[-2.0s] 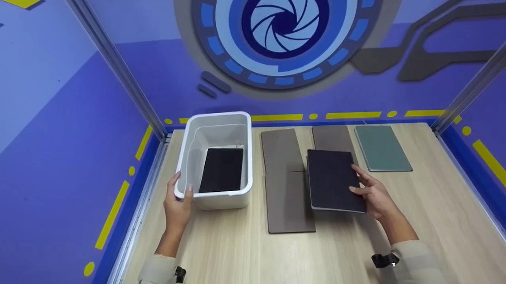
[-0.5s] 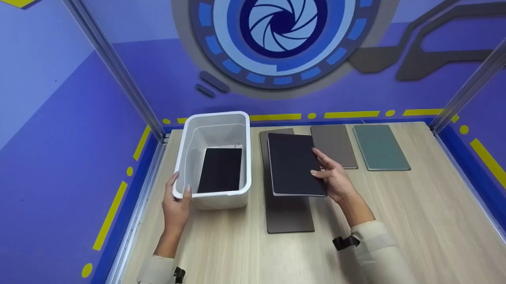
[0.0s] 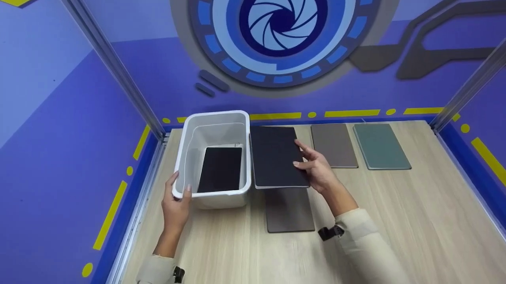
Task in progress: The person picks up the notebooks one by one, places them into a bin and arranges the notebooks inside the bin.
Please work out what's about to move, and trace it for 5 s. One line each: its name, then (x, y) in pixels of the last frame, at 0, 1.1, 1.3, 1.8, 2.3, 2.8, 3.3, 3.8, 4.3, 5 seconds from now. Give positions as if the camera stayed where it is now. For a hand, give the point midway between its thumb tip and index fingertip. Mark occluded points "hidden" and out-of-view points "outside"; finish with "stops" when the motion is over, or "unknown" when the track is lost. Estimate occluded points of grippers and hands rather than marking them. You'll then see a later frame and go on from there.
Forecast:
black notebook: (278, 156) (226, 166) stops
right hand: (297, 154) (230, 146) (234, 146) (258, 139) (297, 150) (328, 169) (322, 183) (308, 195) (299, 202) (302, 198)

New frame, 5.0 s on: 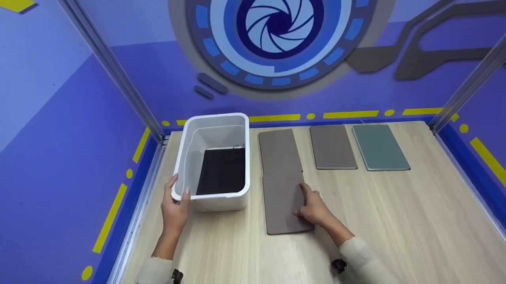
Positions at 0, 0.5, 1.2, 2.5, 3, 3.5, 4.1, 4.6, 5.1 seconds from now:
right hand: (301, 200) (305, 198) (302, 197) (303, 197) (303, 196) (303, 196) (307, 196) (308, 197) (311, 193)

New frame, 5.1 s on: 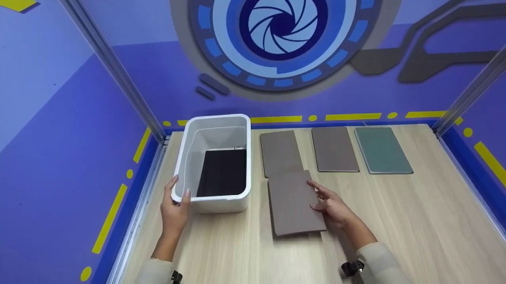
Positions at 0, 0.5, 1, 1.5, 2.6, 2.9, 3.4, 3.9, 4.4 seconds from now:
gray-brown notebook: (295, 203) (297, 192) (295, 181) (293, 176) (290, 164) (288, 160) (283, 156) (275, 155) (269, 151)
right hand: (312, 195) (314, 186) (314, 177) (313, 171) (313, 159) (310, 156) (306, 152) (298, 150) (292, 147)

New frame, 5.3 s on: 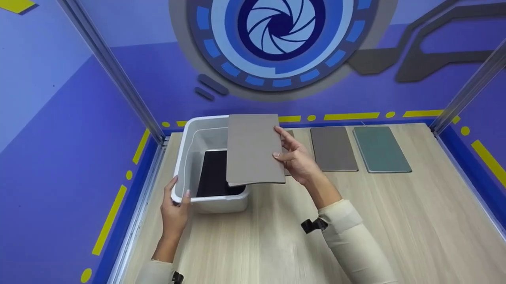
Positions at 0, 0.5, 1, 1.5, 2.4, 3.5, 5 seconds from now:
gray-brown notebook: (255, 149) (247, 150) (240, 152) (229, 154) (222, 167) stops
right hand: (278, 144) (271, 144) (262, 146) (250, 146) (236, 144) (316, 150) (408, 161)

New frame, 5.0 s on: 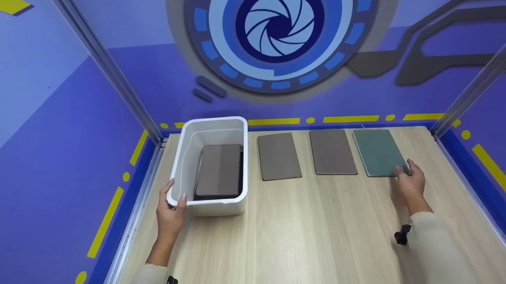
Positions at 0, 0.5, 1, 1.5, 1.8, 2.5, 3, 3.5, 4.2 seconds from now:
green notebook: (380, 152) (380, 152) (379, 152) (380, 157) (382, 165) (385, 188) (386, 195) stops
right hand: (408, 165) (395, 163) (393, 165) (394, 172) (396, 181) (398, 206) (398, 215) (397, 217) (397, 210)

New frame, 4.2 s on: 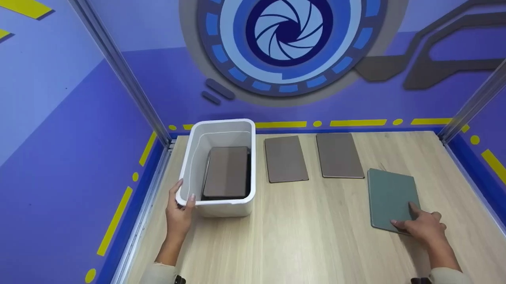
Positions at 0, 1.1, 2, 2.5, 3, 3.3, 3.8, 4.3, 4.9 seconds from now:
green notebook: (394, 200) (394, 202) (393, 202) (394, 201) (397, 199) (399, 198) (396, 194) (394, 191) (387, 188)
right hand: (405, 214) (411, 211) (413, 209) (415, 209) unknown

